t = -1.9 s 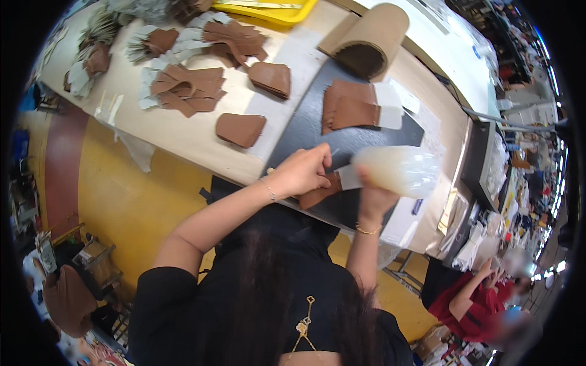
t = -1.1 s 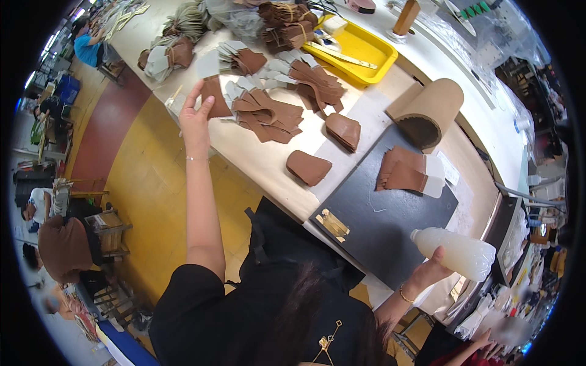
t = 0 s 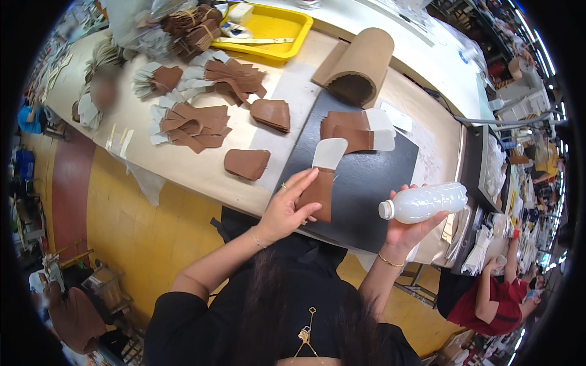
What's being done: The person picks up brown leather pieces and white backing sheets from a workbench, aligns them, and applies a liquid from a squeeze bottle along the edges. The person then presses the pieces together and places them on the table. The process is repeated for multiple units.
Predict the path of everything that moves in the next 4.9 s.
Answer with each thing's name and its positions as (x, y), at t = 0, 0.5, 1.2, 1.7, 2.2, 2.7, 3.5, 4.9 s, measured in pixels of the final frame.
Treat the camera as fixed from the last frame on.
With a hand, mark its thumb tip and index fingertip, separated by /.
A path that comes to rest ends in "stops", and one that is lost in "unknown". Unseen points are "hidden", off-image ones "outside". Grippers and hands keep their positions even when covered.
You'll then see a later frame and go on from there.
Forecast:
translucent plastic squeeze bottle: (425, 202) (427, 207) (421, 202) (422, 202) (423, 199) (421, 194) (424, 200) (423, 188)
fanned pile of brown and white leather strips: (190, 124) (190, 124) (190, 124) (191, 125) (169, 131) (150, 130) stops
loose pile of brown and white leather strips: (227, 76) (227, 76) (227, 76) (227, 76) (227, 76) (227, 76) (223, 79) (212, 72)
stack of brown leather pieces with white tabs: (158, 80) (158, 80) (158, 80) (158, 80) (158, 80) (158, 80) (158, 80) (115, 69)
left hand: (316, 206)/(314, 168) (218, 141)/(216, 129) (207, 133)/(201, 122) (209, 111)/(200, 91) (183, 116)/(177, 100) (198, 98)/(184, 72) (251, 78)/(247, 58) (102, 68)/(100, 69)
right hand: (448, 217)/(428, 187) (447, 217)/(429, 193) (441, 210)/(422, 188) (442, 210)/(425, 189) (443, 207)/(425, 185) (441, 203)/(421, 181) (441, 207)/(425, 187) (442, 196)/(422, 174)

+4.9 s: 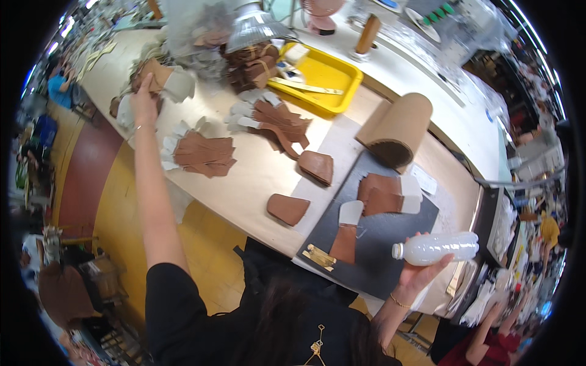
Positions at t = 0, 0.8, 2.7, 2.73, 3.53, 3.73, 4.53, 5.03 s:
translucent plastic squeeze bottle: (438, 248) (441, 265) (438, 247) (438, 248) (439, 259) stops
brown leather piece with white tab: (346, 232) (346, 232) (346, 232) (346, 232) (346, 232) (345, 229) (298, 117) (305, 116)
loose pile of brown and white leather strips: (273, 121) (273, 121) (235, 119) (235, 119) (231, 113) stops
stack of brown leather pieces with white tabs: (165, 80) (371, 112) (358, 128) stops
left hand: (152, 75)/(149, 74) (353, 123)/(370, 109) (250, 112)/(248, 102) (248, 112)/(246, 102) (340, 240)/(339, 213) (344, 233)/(337, 194) (309, 125)/(296, 105) (315, 162)/(308, 134)
right hand: (453, 257)/(439, 235) (456, 274)/(444, 253) (454, 254)/(440, 235) (454, 255)/(440, 235) (455, 270)/(442, 245) stops

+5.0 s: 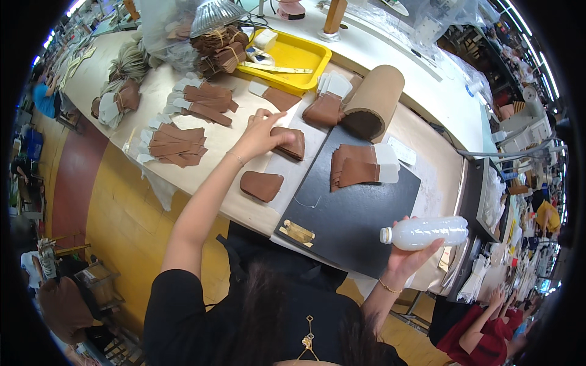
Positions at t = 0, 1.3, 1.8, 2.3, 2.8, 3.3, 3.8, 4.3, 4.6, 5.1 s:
translucent plastic squeeze bottle: (426, 232) (417, 235) (429, 252) (376, 239) (401, 223) (380, 222) (386, 237) (426, 229) (426, 233) (421, 235)
brown leather piece with white tab: hidden (377, 171) (343, 229) (332, 230) (335, 229) (325, 235) (333, 229) (297, 113) (272, 101) (279, 108)
left hand: (288, 139)/(280, 114) (360, 177)/(359, 160) (344, 225)/(342, 210) (338, 228)/(332, 210) (339, 227)/(332, 209) (339, 227)/(332, 208) (338, 229)/(331, 209) (292, 131)/(292, 114) (274, 108)/(262, 98) (361, 154)/(361, 139)
right hand: (444, 242)/(428, 220) (432, 247)/(418, 225) (421, 260)/(426, 234) (341, 239)/(367, 216) (358, 225)/(380, 214) (349, 219)/(370, 209) (347, 236)/(377, 219) (413, 231)/(428, 214) (414, 237)/(429, 219) (407, 245)/(421, 217)

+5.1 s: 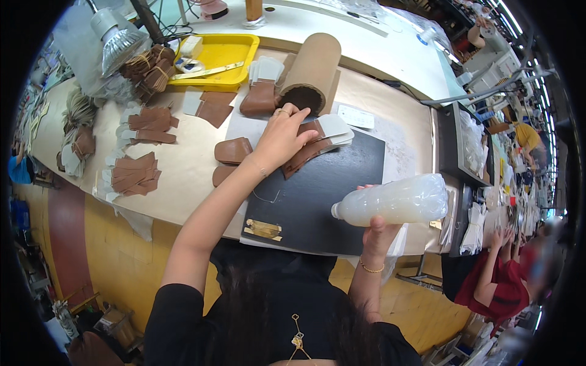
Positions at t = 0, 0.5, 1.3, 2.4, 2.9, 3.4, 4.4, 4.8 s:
translucent plastic squeeze bottle: (393, 202) (411, 213) (384, 200) (408, 195) (407, 200) (399, 205) (370, 204) (368, 194)
brown leather piece with white tab: (319, 131) (323, 138) (310, 220) (253, 135) (206, 107) stops
brown leather piece with white tab: hidden hidden hidden hidden hidden (316, 134) (305, 218) (305, 216)
left hand: (309, 133)/(306, 117) (316, 156)/(317, 149) (307, 215)/(300, 201) (249, 155)/(250, 140) (218, 105)/(194, 95) (310, 136)/(306, 124) (303, 215)/(298, 195) (304, 214)/(297, 194)
right hand: (376, 218)/(391, 182) (402, 226)/(414, 192) (341, 208)/(358, 191) (393, 197)/(411, 180) (392, 206)/(406, 183) (386, 218)/(402, 184) (329, 212)/(353, 191) (324, 206)/(341, 195)

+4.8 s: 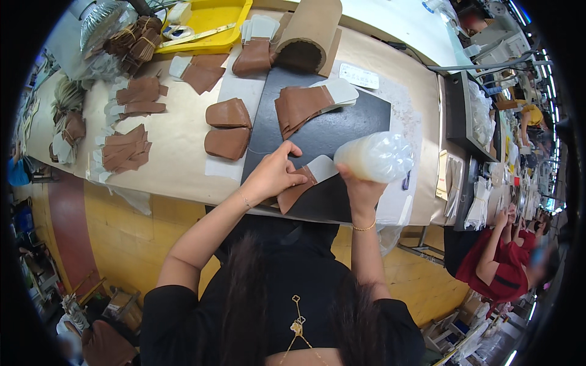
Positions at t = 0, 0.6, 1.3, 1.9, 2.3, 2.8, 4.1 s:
translucent plastic squeeze bottle: (374, 157) (405, 153) (429, 337) (418, 340) (464, 277) (438, 253) (432, 248)
brown leather piece with white tab: (305, 180) (295, 177) (184, 82) (188, 84) stops
left hand: (304, 179)/(297, 157) (295, 171)/(288, 151) (187, 86)/(176, 79) (183, 80)/(176, 78) (275, 241)/(280, 228) (283, 190)/(281, 185) (280, 190)/(279, 186)
right hand: (326, 169)/(344, 157) (390, 159)/(404, 140) (437, 355)/outside (427, 360)/outside (440, 296)/(439, 291) (427, 286)/(413, 253) (420, 289)/(407, 245)

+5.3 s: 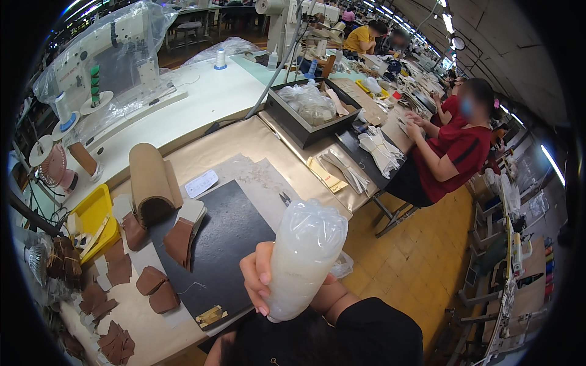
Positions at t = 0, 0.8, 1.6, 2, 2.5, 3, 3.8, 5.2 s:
translucent plastic squeeze bottle: (304, 259) (292, 249) (300, 243) (263, 227) (245, 263) (233, 234) (261, 234) (274, 225)
brown leather piece with white tab: hidden hidden (185, 222) (228, 285) (227, 292) (228, 287) (229, 288) (109, 263)
left hand: (239, 300)/(238, 297) (200, 328)/(202, 337) (182, 221)/(179, 214) (229, 277)/(215, 267) (225, 282)/(213, 274) (226, 280)/(211, 274) (226, 283)/(213, 278) (187, 224)/(180, 216)
right hand: (343, 281)/(266, 279) (338, 262)/(272, 254) (338, 261)/(279, 235) (259, 260)/(248, 214) (234, 286)/(226, 255) (219, 270)/(222, 251) (242, 265)/(247, 236) (257, 250)/(265, 204)

